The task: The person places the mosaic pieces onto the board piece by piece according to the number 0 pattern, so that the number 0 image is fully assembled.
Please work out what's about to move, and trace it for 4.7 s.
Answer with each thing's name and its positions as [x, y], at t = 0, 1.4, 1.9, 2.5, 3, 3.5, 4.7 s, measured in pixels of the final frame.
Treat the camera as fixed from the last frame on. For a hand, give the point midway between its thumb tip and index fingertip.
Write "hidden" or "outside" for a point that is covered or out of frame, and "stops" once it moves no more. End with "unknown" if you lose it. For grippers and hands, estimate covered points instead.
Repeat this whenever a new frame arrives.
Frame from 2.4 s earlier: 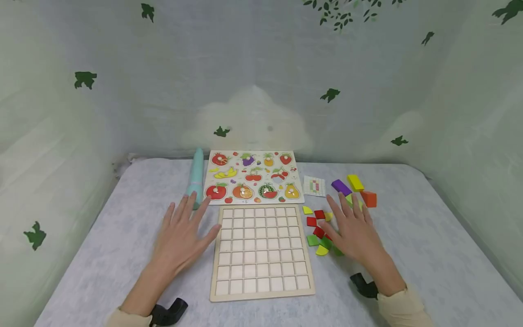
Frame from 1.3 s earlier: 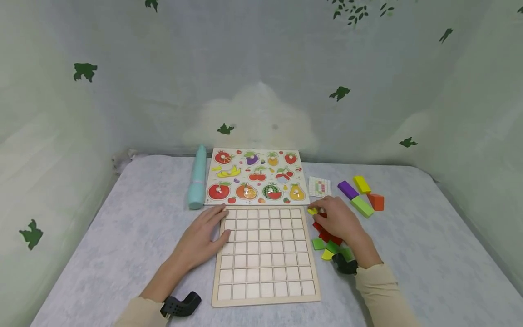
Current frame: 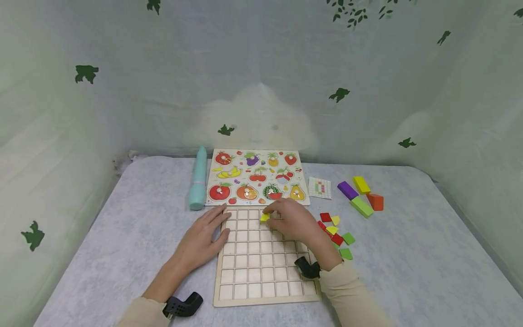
yellow quarter-circle tile: [265, 218] [255, 224] stops
red square tile: [325, 217] [325, 217] [325, 217] [325, 217] [324, 215] [296, 212] [265, 223]
right hand: [258, 219] [277, 224] [304, 214] [324, 218] [314, 215] [287, 214] [257, 225]

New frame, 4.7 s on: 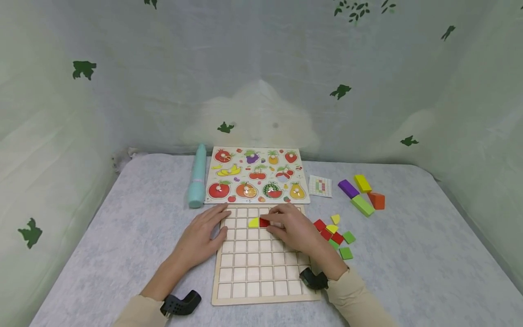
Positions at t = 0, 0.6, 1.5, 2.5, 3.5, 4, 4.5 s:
yellow quarter-circle tile: [336, 219] [336, 218] [336, 216] [301, 213] [275, 222] stops
right hand: [256, 224] [286, 217] [325, 218] [291, 214] [269, 219] [294, 215] [309, 223]

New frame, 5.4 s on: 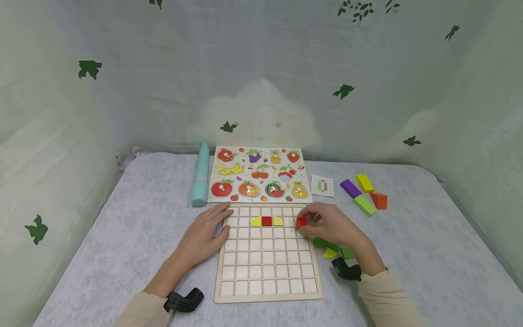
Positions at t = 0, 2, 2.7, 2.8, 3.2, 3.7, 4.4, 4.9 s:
red square tile: [302, 223] [278, 233] stops
red square tile: [328, 235] [328, 235] [328, 235] [328, 235] [327, 233] [326, 229] [309, 227] [282, 242]
right hand: [291, 226] [269, 234] [310, 222] [314, 223] [316, 229] [315, 230] [299, 230] [272, 243]

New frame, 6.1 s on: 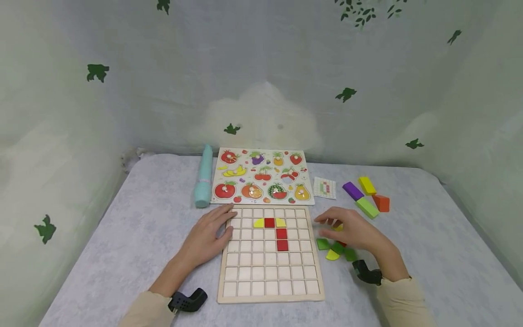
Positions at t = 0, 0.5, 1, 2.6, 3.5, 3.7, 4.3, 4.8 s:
red square tile: [342, 243] [342, 241] [337, 240] [283, 258] stops
yellow quarter-circle tile: [338, 227] [338, 227] [338, 227] [338, 227] [339, 229] [337, 234] [329, 232] [298, 257]
right hand: [310, 230] [331, 241] [326, 241] [283, 258] [331, 233] [329, 234] [319, 236] [288, 259]

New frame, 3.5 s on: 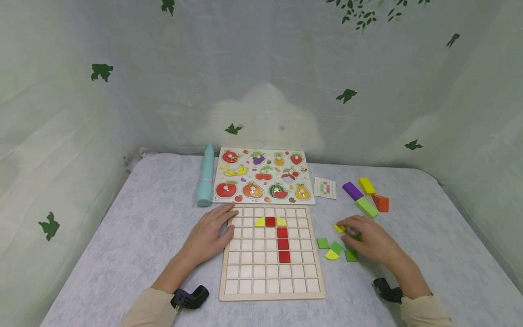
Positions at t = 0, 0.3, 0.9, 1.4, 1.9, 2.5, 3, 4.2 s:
yellow quarter-circle tile: [339, 228] [337, 233] [329, 231] [298, 256] [285, 269] stops
green square tile: [323, 243] [323, 243] [323, 243] [323, 243] [323, 243] [323, 243] [323, 243] [285, 260]
right hand: [331, 232] [329, 233] [319, 235] [289, 258] [276, 272] [293, 258] [312, 246] [275, 262]

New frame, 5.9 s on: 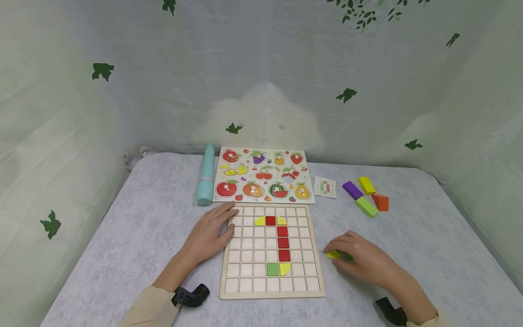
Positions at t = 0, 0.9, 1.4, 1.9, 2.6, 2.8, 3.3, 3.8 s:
yellow quarter-circle tile: [333, 254] [308, 255] [272, 264] [259, 269] stops
right hand: [320, 258] [298, 258] [262, 267] [248, 271] [265, 266] [281, 258] [316, 247] [328, 246]

